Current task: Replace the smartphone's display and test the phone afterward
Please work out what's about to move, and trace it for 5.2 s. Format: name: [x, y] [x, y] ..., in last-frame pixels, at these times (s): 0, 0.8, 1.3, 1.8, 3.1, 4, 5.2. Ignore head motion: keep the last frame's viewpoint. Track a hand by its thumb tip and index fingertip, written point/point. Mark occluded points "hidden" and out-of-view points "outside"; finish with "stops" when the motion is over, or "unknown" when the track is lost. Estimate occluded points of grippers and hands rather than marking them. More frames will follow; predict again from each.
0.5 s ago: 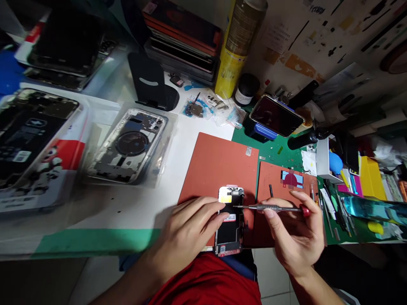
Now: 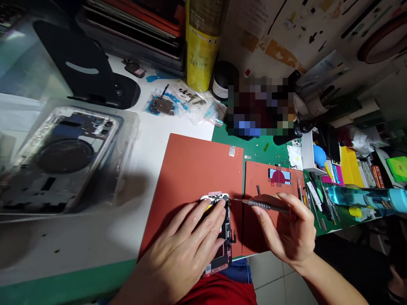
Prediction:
silver screwdriver with red cap: [265, 206] [257, 201] [253, 203] [246, 205] [269, 182] [240, 210] [268, 176]
left hand: [222, 240]/[226, 212] [222, 237]/[228, 210] [223, 236]/[227, 211] [223, 238]/[223, 221] [221, 239]/[227, 213] [199, 224]/[201, 224] [179, 210]/[189, 198]
right hand: [257, 208]/[284, 193] [252, 205]/[271, 187] [253, 209]/[262, 191] [247, 209]/[236, 203] [268, 185]/[276, 176] [250, 210]/[256, 199] [270, 178]/[278, 173]

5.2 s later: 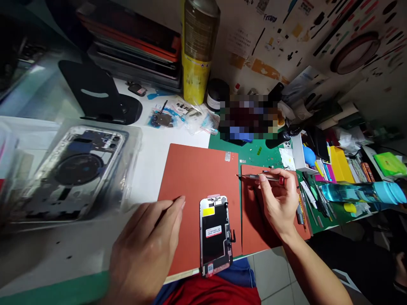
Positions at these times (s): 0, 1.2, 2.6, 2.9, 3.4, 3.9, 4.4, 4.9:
silver screwdriver with red cap: [261, 177] [239, 213] [242, 226] [243, 226] [242, 227] [243, 224] [266, 207] [256, 211]
left hand: [180, 213]/[189, 201] [186, 234]/[198, 236] [191, 234]/[198, 235] [193, 234]/[199, 234] [192, 234]/[199, 235] [195, 234]/[201, 232] [213, 235]/[223, 216] [213, 233]/[221, 220]
right hand: [262, 178]/[269, 173] [237, 212]/[243, 203] [238, 234]/[244, 224] [240, 234]/[244, 223] [237, 233]/[242, 225] [238, 230]/[243, 219] [266, 210]/[276, 197] [254, 209]/[255, 198]

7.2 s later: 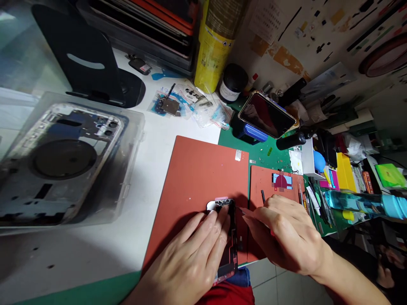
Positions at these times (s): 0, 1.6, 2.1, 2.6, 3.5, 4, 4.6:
silver screwdriver with red cap: [256, 216] [285, 220] stops
dark gray screwdriver: [301, 197] [301, 197] [307, 206] [329, 207] [233, 191] [230, 201] [233, 205]
right hand: [257, 220]/[250, 225] [335, 214]/[324, 216] [304, 218]/[305, 221] [330, 220]/[311, 201] [230, 192]/[247, 176] [228, 198]/[243, 181] [229, 205]/[246, 188]

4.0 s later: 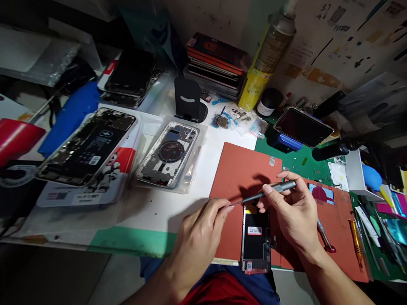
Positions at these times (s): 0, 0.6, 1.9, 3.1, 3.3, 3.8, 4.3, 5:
dark gray screwdriver: [267, 192] [270, 195] [275, 198] [297, 214] [298, 214] [286, 210] [281, 208] [281, 209]
left hand: [229, 208]/[232, 207] [228, 207]/[230, 207] [228, 208]/[233, 207] [253, 238]/[258, 219] [253, 239]/[258, 219] [249, 238]/[251, 229] [246, 242]/[249, 235] [245, 242]/[249, 233]
right hand: [267, 187]/[279, 178] [267, 194]/[282, 182] [269, 201]/[284, 182] [289, 220]/[296, 207] [288, 220]/[294, 207] [281, 212]/[281, 206] [282, 209]/[280, 208] [283, 212]/[278, 208]

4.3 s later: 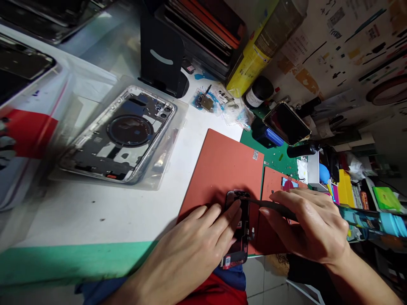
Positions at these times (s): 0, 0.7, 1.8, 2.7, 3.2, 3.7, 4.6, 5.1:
silver screwdriver with red cap: [313, 233] [313, 233] [313, 233] [313, 233] [313, 233] [315, 212] [337, 188] [314, 186]
dark gray screwdriver: [276, 208] [277, 207] [278, 209] [328, 207] [292, 207] [279, 187] stops
left hand: [225, 238]/[228, 231] [223, 238]/[228, 229] [221, 237]/[229, 229] [225, 235]/[237, 216] [229, 231]/[240, 212] [233, 234]/[243, 216] [238, 229]/[246, 211] [234, 231]/[246, 213]
right hand: [271, 206]/[271, 206] [271, 209]/[268, 206] [274, 209]/[266, 204] [303, 212]/[311, 205] [275, 214]/[276, 211] [296, 220]/[291, 221] [283, 204]/[295, 192] [281, 206]/[291, 195]

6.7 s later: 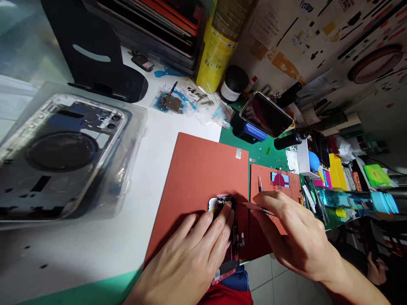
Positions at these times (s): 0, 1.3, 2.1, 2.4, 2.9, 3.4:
right hand: [267, 220]/[253, 207] [263, 204]/[264, 207] [262, 201]/[264, 205] [265, 211]/[257, 210] [261, 208]/[255, 211] [259, 205]/[256, 206]

